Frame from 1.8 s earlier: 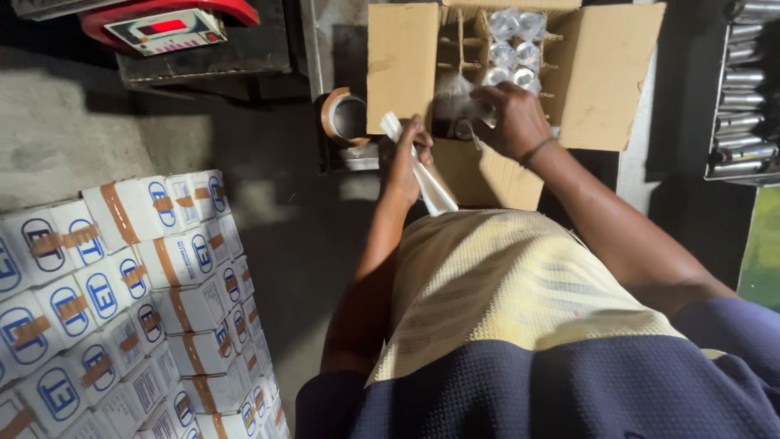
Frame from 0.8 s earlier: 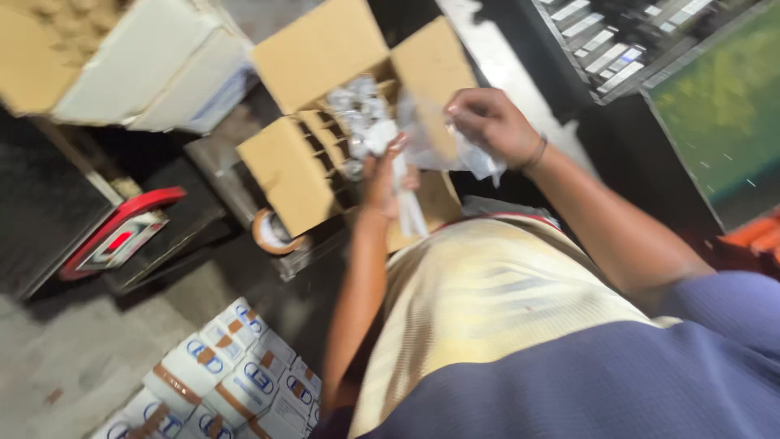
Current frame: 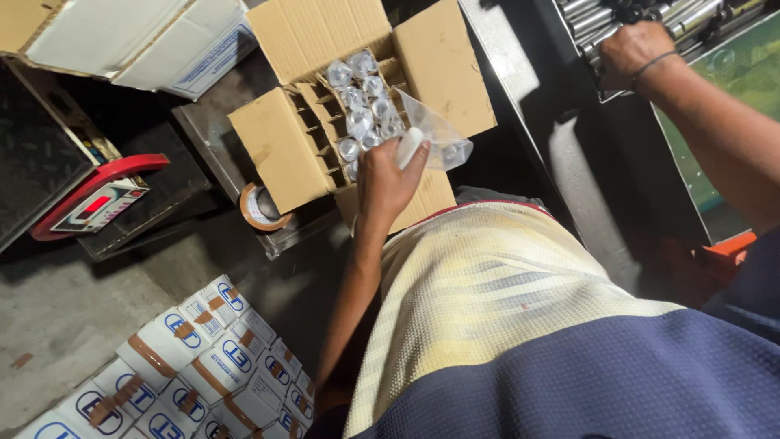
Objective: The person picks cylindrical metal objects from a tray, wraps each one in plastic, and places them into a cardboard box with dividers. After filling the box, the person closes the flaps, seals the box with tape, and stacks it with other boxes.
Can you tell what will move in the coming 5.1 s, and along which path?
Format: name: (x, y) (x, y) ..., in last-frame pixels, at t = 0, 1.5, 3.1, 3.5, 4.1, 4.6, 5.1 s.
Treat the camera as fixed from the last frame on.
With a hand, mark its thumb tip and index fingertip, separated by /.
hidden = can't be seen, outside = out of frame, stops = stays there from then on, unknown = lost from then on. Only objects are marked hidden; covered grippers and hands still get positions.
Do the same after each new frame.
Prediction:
bundle of plastic bags: (409, 148) (352, 211) (378, 151) (411, 178) (364, 212) (375, 186) (358, 147)
metal cylinder: hidden (361, 116) (338, 128) stops
metal cylinder: hidden hidden hidden (403, 134) (347, 96) hidden hidden
clear plastic bag: (436, 134) (361, 116) (339, 128) (339, 128) (339, 128) hidden hidden
clear plastic bag: hidden hidden (402, 127) (397, 136) (346, 97) hidden hidden
clear plastic bag: hidden hidden hidden hidden hidden (410, 140) (385, 132)
left hand: (426, 143)/(413, 151) (340, 181)/(339, 174) (393, 139)/(390, 140) (408, 136)/(413, 133) (350, 184)/(355, 175) (376, 144)/(380, 140) (378, 139)/(366, 145)
right hand: (603, 73)/(618, 60) (364, 114)/(362, 101) outside (429, 129)/(417, 118) (346, 87)/(355, 68) (407, 125)/(412, 124) outside

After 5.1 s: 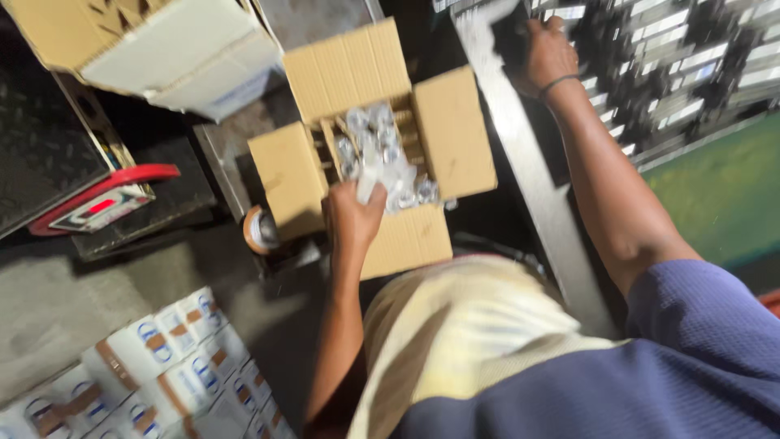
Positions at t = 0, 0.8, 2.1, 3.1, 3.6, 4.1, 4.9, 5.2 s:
bundle of plastic bags: (366, 188) (373, 192) (314, 263) (343, 231) (350, 193) (377, 190) (387, 217) (344, 256)
metal cylinder: hidden (439, 172) (335, 204) hidden hidden hidden hidden hidden
metal cylinder: hidden hidden hidden hidden hidden hidden (398, 201) (340, 199)
clear plastic bag: (392, 177) (401, 172) (335, 204) hidden hidden hidden hidden hidden
clear plastic bag: hidden hidden hidden (376, 205) (389, 189) (409, 171) (393, 195) (340, 199)
left hand: (385, 183)/(373, 186) (389, 184)/(389, 191) (302, 231)/(308, 234) (345, 203)/(347, 193) (370, 193)/(360, 202) (394, 183)/(385, 190) (388, 188)/(397, 182) (323, 218)/(336, 223)
right hand: (503, 72)/(515, 28) (473, 142)/(468, 151) (340, 219)/(339, 204) (374, 191)/(379, 188) (529, 114)/(539, 73) unknown

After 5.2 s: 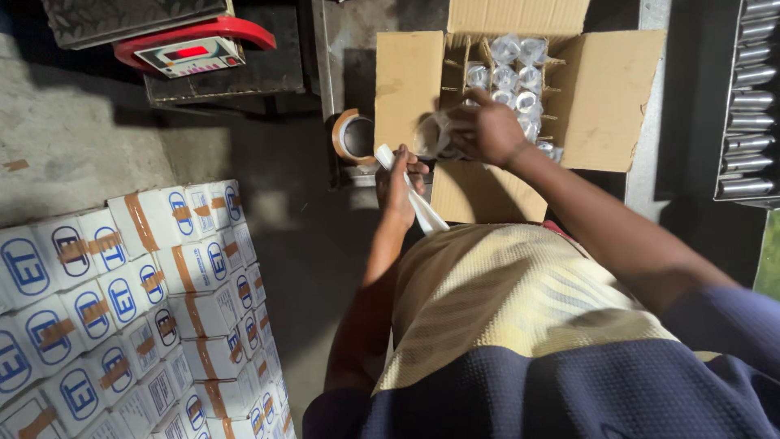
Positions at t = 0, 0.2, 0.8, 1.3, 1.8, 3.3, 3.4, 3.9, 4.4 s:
bundle of plastic bags: (412, 193) (418, 195) (448, 168) (470, 126) (507, 136) (446, 175) (434, 166) (469, 121) (503, 136)
metal cylinder: (441, 132) (451, 119) hidden hidden (451, 125) stops
clear plastic bag: (441, 132) (451, 119) hidden hidden (450, 124) stops
clear plastic bag: hidden hidden (510, 164) (489, 130) (533, 133) (452, 100) stops
clear plastic bag: hidden hidden hidden hidden hidden (469, 148) (500, 144) (536, 133) (568, 127)
left hand: (407, 147)/(415, 157) (423, 167)/(426, 163) (473, 141)/(473, 134) (489, 129)/(469, 132) (528, 132)/(516, 133) (441, 136)/(444, 123) (452, 127)/(455, 125) (492, 128)/(476, 130) (527, 131)/(512, 137)
right hand: (461, 139)/(461, 120) (450, 128)/(450, 104) (530, 139)/(532, 136) unknown

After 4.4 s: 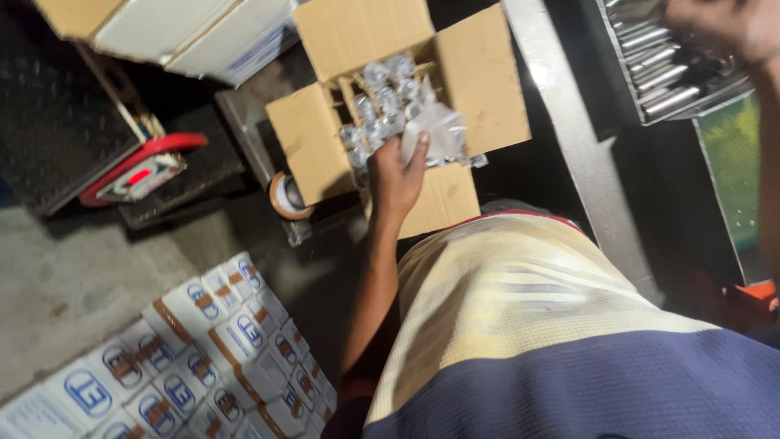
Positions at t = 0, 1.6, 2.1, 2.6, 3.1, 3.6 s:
bundle of plastic bags: (408, 146) (410, 189) (395, 145) (412, 152) (463, 166) (375, 214)
metal cylinder: hidden hidden hidden hidden (432, 134) (369, 66)
clear plastic bag: (436, 128) (343, 114) stops
clear plastic bag: hidden (404, 160) (425, 135) (441, 124) (430, 136) (369, 66)
left hand: (425, 135)/(420, 143) (393, 159)/(398, 143) (414, 146)/(405, 152) (433, 146)/(424, 149) (456, 149)/(458, 135) (351, 171)/(361, 179)

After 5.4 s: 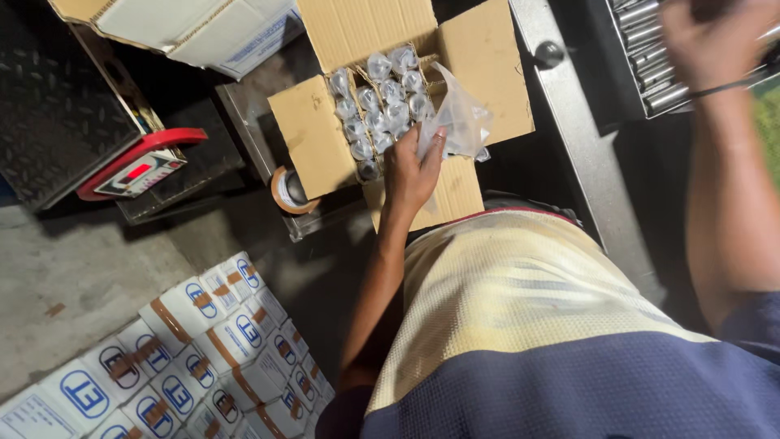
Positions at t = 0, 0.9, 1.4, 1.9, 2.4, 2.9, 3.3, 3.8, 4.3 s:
bundle of plastic bags: (425, 140) (401, 177) (438, 190) (373, 212) (371, 211) hidden hidden hidden hidden
metal cylinder: (548, 54) (538, 36) (427, 134) (394, 195) (369, 71) (369, 79) hidden hidden hidden
clear plastic bag: (462, 117) (435, 136) (431, 139) (397, 194) (373, 69) (372, 78) hidden hidden hidden
clear plastic bag: hidden hidden hidden hidden hidden (375, 195) (411, 161) (406, 124) (430, 124)
left hand: (441, 131)/(436, 135) (416, 159)/(415, 157) (446, 147)/(446, 148) (343, 167)/(351, 179) (346, 171)/(353, 179) (349, 169)/(355, 160) (391, 146)/(391, 157) (394, 141)/(381, 163) (419, 143)/(413, 158)

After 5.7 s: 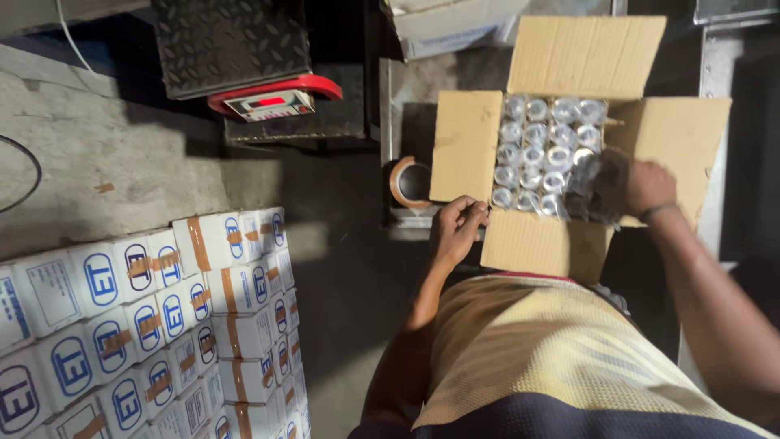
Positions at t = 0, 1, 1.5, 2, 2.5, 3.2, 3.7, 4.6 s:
metal cylinder: (597, 180) (598, 219) (612, 246) hidden hidden hidden hidden hidden
clear plastic bag: (595, 185) (598, 219) (612, 246) hidden hidden hidden hidden hidden
left hand: (481, 204)/(482, 213) (418, 14)/outside outside (341, 0)/outside (340, 1)/outside (346, 2)/outside (352, 4)/(344, 4) (377, 56)/(368, 59)
right hand: (592, 185)/(601, 160) (588, 227)/(613, 206) (600, 255)/(626, 240) (599, 271)/(626, 256) (592, 273)/(621, 254) (602, 266)/(631, 253) (608, 258)/(635, 246) (540, 144)/(557, 107)

